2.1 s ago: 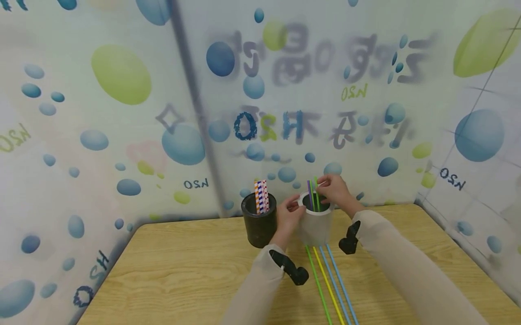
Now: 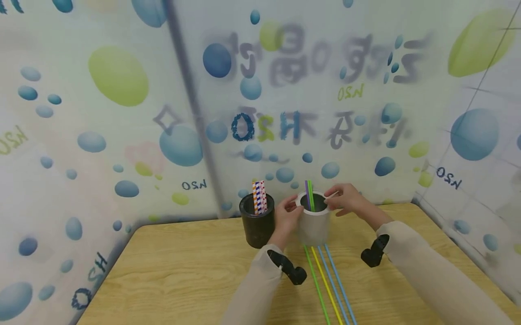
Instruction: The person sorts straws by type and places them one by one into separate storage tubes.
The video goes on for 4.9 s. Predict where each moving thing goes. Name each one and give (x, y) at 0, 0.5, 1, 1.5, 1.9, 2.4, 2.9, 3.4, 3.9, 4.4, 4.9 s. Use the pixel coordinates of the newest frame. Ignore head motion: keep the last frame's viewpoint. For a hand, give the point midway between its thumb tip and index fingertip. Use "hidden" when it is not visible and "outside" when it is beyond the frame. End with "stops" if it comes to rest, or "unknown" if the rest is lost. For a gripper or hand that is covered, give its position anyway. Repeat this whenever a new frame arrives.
blue plastic straw: (340, 283) (340, 283) (340, 283) (340, 283) (341, 283) (343, 283) (346, 284) (347, 274) (349, 248) (342, 218) (331, 186)
right hand: (321, 198) (332, 217) (328, 249) (325, 251) (324, 252) (325, 253) (326, 254) (329, 241) (335, 214) (331, 187) (323, 155)

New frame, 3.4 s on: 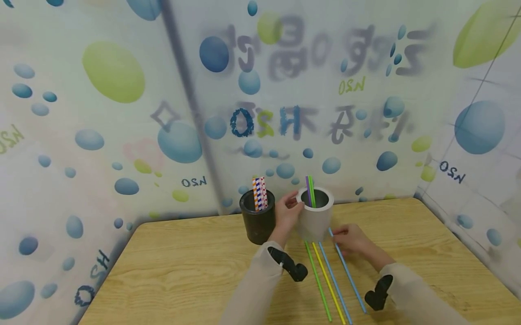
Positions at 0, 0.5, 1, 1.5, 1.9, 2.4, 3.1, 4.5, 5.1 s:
blue plastic straw: (348, 270) (350, 245) (343, 215) (331, 183) (325, 167) (325, 176) (321, 188) (315, 192) (315, 191)
right hand: (329, 237) (336, 211) (332, 183) (323, 151) (320, 139) (319, 155) (317, 177) (313, 184) (320, 190)

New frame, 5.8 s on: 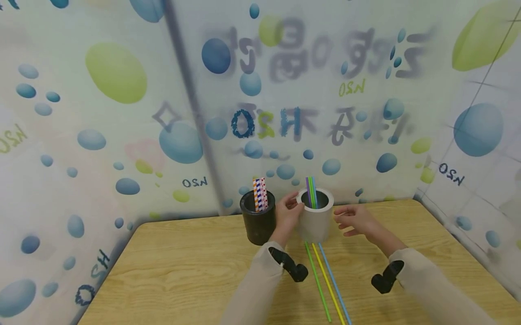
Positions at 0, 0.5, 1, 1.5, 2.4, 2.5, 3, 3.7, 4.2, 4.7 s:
blue plastic straw: (335, 283) (335, 283) (335, 283) (335, 283) (337, 282) (338, 282) (342, 281) (348, 262) (352, 240) (345, 213)
right hand: (330, 217) (321, 240) (319, 248) (318, 250) (317, 251) (317, 251) (319, 249) (330, 227) (338, 204) (334, 179)

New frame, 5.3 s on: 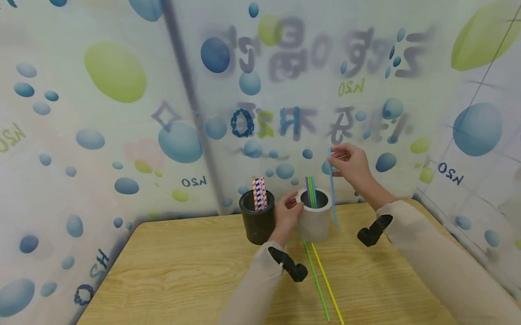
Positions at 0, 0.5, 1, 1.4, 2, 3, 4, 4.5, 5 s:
blue plastic straw: (333, 186) (323, 170) (323, 174) (321, 183) (321, 190) (317, 191) stops
right hand: (325, 154) (316, 139) (316, 148) (316, 165) (317, 178) (314, 181) (325, 201) (325, 229) (318, 252)

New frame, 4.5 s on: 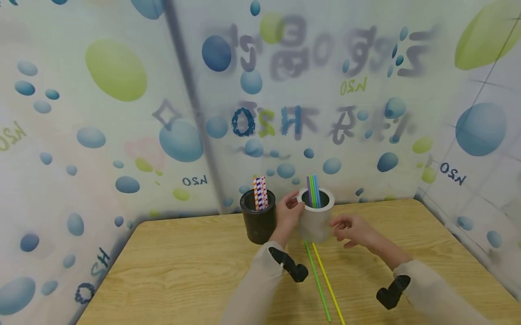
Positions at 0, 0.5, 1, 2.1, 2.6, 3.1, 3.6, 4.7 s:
yellow plastic straw: (328, 283) (328, 283) (328, 283) (331, 283) (332, 284) (335, 281) (337, 272) (339, 225)
right hand: (327, 229) (319, 252) (314, 255) (312, 257) (314, 258) (318, 254) (321, 243) (332, 199)

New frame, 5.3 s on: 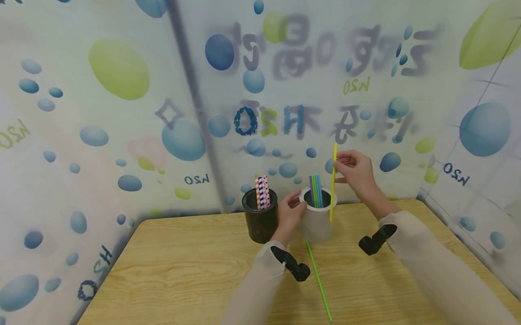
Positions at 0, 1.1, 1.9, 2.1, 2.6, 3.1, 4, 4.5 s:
yellow plastic straw: (334, 182) (333, 177) (324, 188) stops
right hand: (331, 159) (329, 164) (321, 182) (321, 185) (320, 186) (320, 185) (328, 206) (321, 228)

